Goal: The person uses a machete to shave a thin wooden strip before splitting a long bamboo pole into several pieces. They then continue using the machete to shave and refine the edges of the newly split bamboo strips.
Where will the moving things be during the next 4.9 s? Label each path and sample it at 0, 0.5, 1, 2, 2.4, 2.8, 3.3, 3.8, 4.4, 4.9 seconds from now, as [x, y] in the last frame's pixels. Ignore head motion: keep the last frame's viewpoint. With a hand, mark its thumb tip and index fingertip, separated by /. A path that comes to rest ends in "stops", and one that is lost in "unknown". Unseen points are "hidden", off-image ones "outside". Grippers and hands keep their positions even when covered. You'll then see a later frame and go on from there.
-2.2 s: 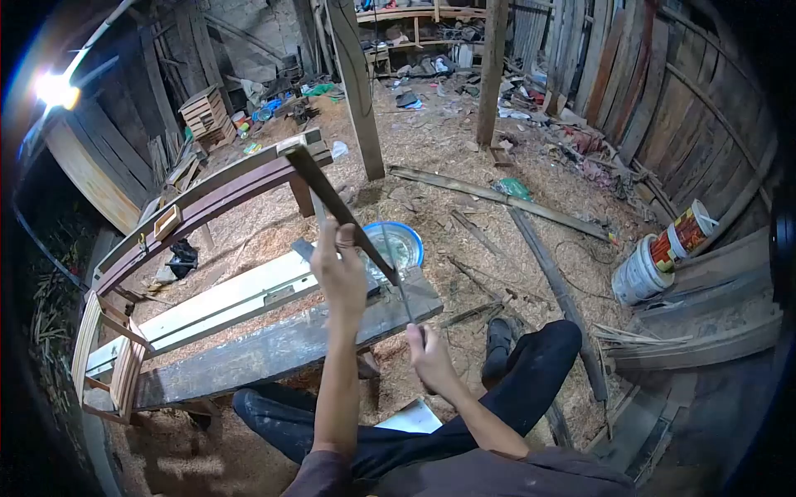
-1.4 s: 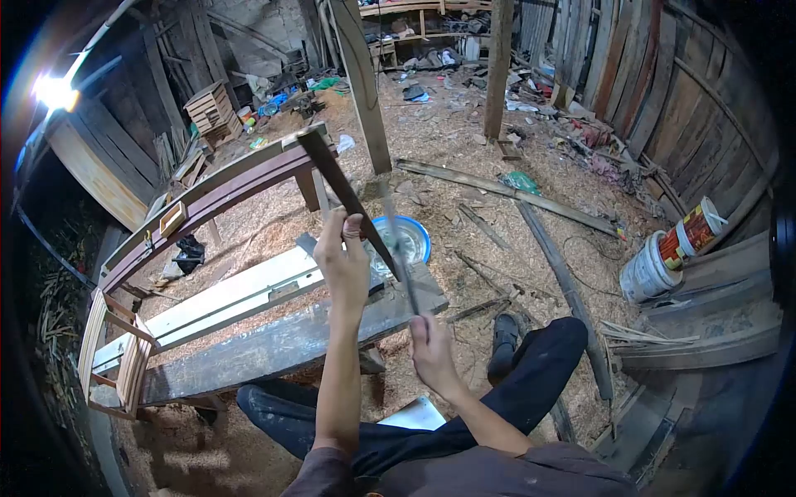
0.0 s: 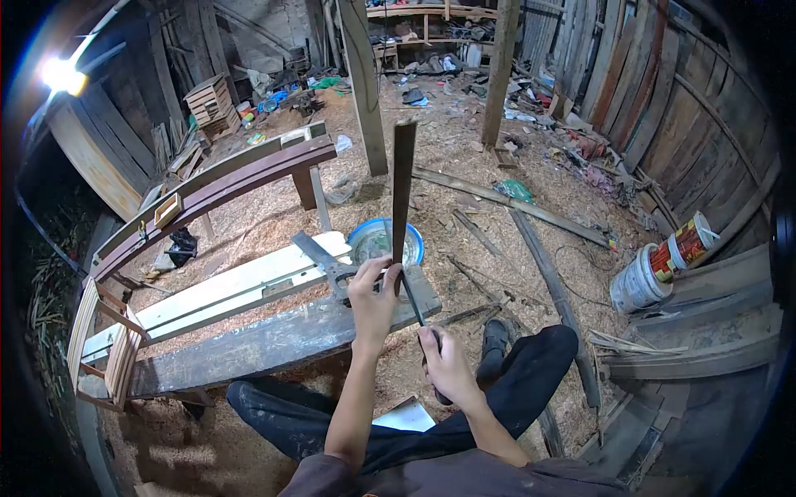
machete with black handle: [413, 304] [409, 305] [407, 288] [412, 306] [402, 308] [413, 273] [408, 305] [423, 273] [399, 287] [400, 309]
thin wooden strip: [400, 209] [378, 201] [356, 204] [413, 205] [352, 212] [341, 213] [350, 214] [334, 220] [338, 222] [331, 220]
left hand: [396, 267]/[390, 255] [384, 262]/[379, 249] [377, 261]/[371, 250] [398, 269]/[395, 258] [375, 268]/[369, 259] [371, 268]/[365, 259] [376, 270]/[370, 262] [369, 269]/[364, 264] stops
right hand: [423, 330]/[424, 339] [418, 332]/[418, 338] [435, 311]/[417, 334] [405, 344]/[416, 359] [395, 346]/[409, 346] [414, 331]/[411, 345] [410, 343]/[432, 344] [429, 323]/[417, 343] [416, 320]/[409, 349] [414, 331]/[413, 358]

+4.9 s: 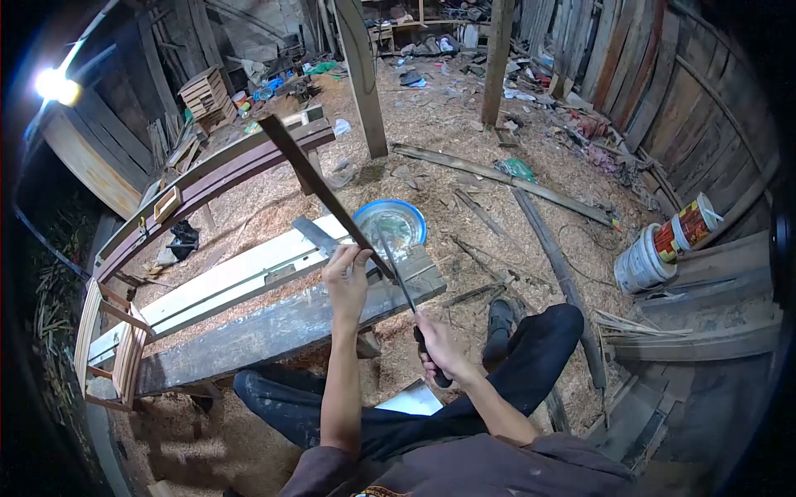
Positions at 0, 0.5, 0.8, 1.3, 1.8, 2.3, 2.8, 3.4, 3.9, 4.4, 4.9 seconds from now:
machete with black handle: [404, 290] [412, 293] [408, 299] [409, 288] [410, 272] [414, 266] [414, 257] [404, 288] [404, 271] [406, 276] [410, 295]
thin wooden strip: [331, 201] [344, 201] [341, 198] [330, 208] [326, 214] [352, 201] [346, 203] [343, 203] [334, 205] [340, 203] [344, 200]
right hand: [419, 312]/[419, 339] [424, 317]/[423, 342] [417, 322]/[413, 343] [422, 311]/[423, 339] [422, 306]/[416, 334] [431, 312]/[427, 340] [428, 305]/[422, 334] [420, 310]/[417, 336] [417, 295]/[416, 327] [414, 308]/[407, 334] [419, 315]/[414, 335]

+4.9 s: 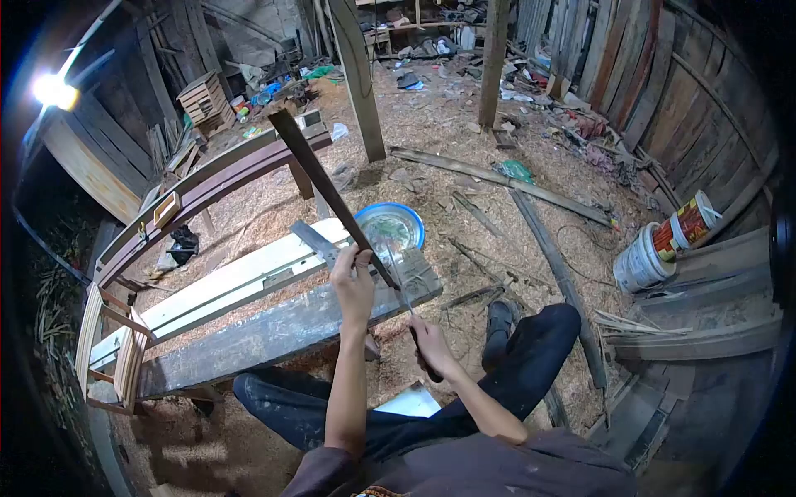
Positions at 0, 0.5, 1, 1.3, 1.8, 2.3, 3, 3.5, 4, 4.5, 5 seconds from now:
machete with black handle: [405, 298] [416, 287] [405, 296] [399, 292] [410, 288] [395, 299] [416, 304] [426, 267] [426, 274] [406, 276] [410, 298]
thin wooden strip: [338, 205] [332, 206] [325, 211] [324, 214] [320, 216] [322, 210] [324, 217] [359, 198] [323, 215] [328, 216] [332, 213]
left hand: [366, 253]/[363, 250] [366, 250]/[360, 249] [364, 256]/[358, 259] [362, 254]/[357, 257] [361, 256]/[359, 256] [365, 251]/[358, 249] [365, 254]/[362, 246] [382, 247]/[379, 242] [362, 254]/[359, 251] [364, 258]/[361, 256] [366, 257]/[364, 255]
right hand: [414, 318]/[411, 338] [425, 316]/[414, 344] [420, 311]/[416, 341] [412, 308]/[412, 337] [419, 320]/[412, 344] [409, 334]/[407, 343] [415, 336]/[422, 349] [441, 307]/[428, 334] [434, 317]/[424, 340] [414, 323]/[413, 336] [419, 323]/[414, 337]

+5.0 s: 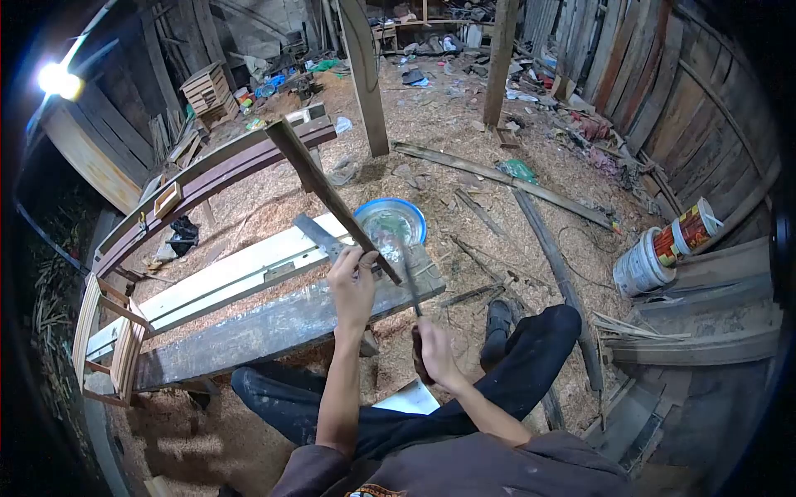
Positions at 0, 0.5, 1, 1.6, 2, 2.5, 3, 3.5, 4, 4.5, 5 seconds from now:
machete with black handle: [414, 296] [407, 298] [407, 296] [416, 283] [421, 278] [423, 285] [449, 296] [441, 294] [460, 260] [450, 256] [458, 231]
thin wooden strip: [338, 207] [337, 209] [322, 211] [342, 208] [322, 215] [348, 185] [410, 266] [411, 273] [410, 274] [414, 271] [414, 268]
left hand: [372, 253]/[370, 251] [370, 256]/[369, 251] [364, 255]/[362, 252] [376, 257]/[375, 254] [364, 256]/[361, 254] [361, 230]/[366, 228] [409, 284]/[403, 265] [405, 283]/[403, 275] [422, 296]/[403, 267] [409, 301]/[403, 265] [403, 289]/[404, 266]
right hand: [424, 321]/[418, 335] [419, 323]/[415, 344] [419, 322]/[416, 347] [430, 323]/[425, 343] [428, 316]/[420, 336] [430, 328]/[421, 348] [455, 326]/[453, 337] [454, 327]/[467, 337] [472, 288]/[488, 299] [462, 277]/[481, 285] [469, 255]/[487, 268]

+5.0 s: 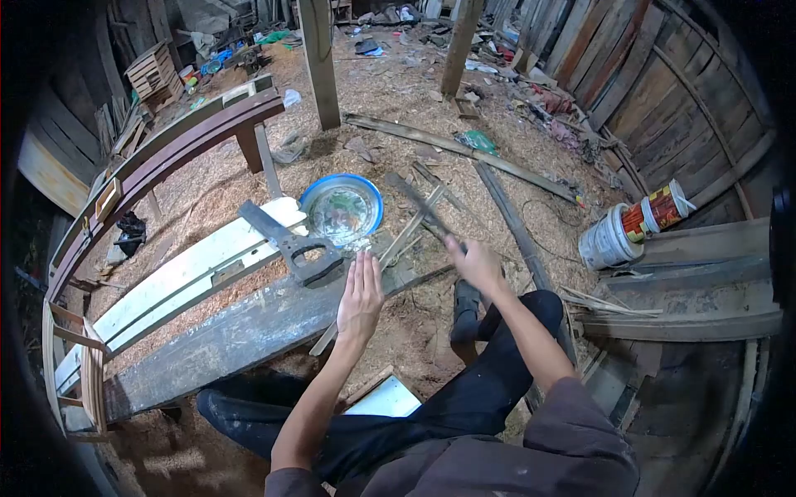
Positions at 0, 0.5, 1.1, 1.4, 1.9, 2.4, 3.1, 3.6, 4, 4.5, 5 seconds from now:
machete with black handle: [430, 215] [420, 227] [429, 200] [417, 230] [433, 201] [424, 215] [445, 211] [445, 210] [429, 225] [416, 239] [401, 246]
left hand: [371, 286]/[371, 259] [369, 286]/[369, 258] [371, 287]/[370, 260] [371, 287]/[371, 258] [371, 289]/[370, 258] [372, 289]/[371, 260] [383, 305]/[377, 258] stops
right hand: [445, 243]/[463, 255] [436, 242]/[449, 254] [440, 225]/[454, 248] [434, 249]/[449, 263] [441, 233]/[451, 251] [437, 244]/[448, 255] [461, 235]/[466, 247] [454, 244]/[465, 257] [447, 250]/[454, 262] [432, 264]/[445, 272] [430, 265]/[444, 270]

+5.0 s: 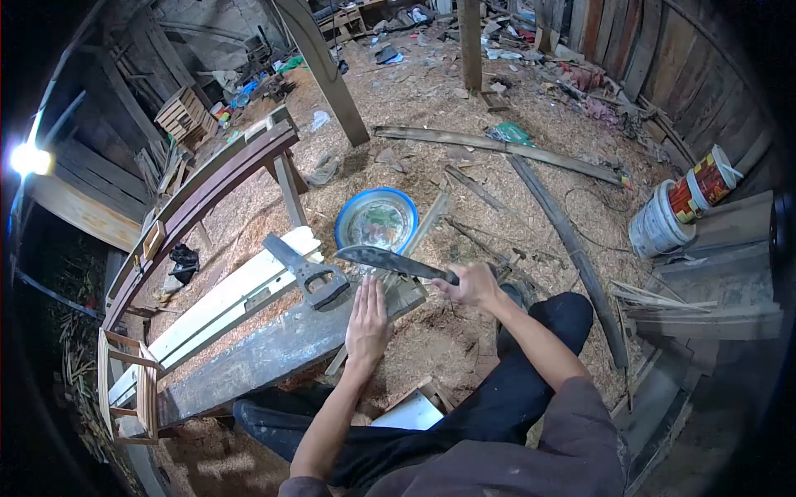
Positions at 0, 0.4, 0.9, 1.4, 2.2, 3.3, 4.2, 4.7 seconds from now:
machete with black handle: [405, 266] [400, 273] [472, 199] [448, 217] [383, 287] [369, 297] [442, 224] [410, 259]
thin wooden strip: [392, 277] [391, 275] [390, 282] [381, 291] [358, 315] [357, 307] [362, 310] [364, 307]
left hand: [387, 323]/[376, 281] [385, 320]/[374, 279] [378, 318]/[377, 285] [380, 308]/[370, 293] [356, 327]/[355, 319] [354, 322]/[353, 312] [356, 325]/[356, 315] [358, 328]/[359, 318]
right hand: [433, 284]/[456, 285] [426, 291]/[456, 293] [481, 230]/[494, 252] [465, 257]/[479, 266] [404, 322]/[435, 328] [389, 323]/[422, 329] [443, 265]/[466, 276] [420, 297]/[449, 306]

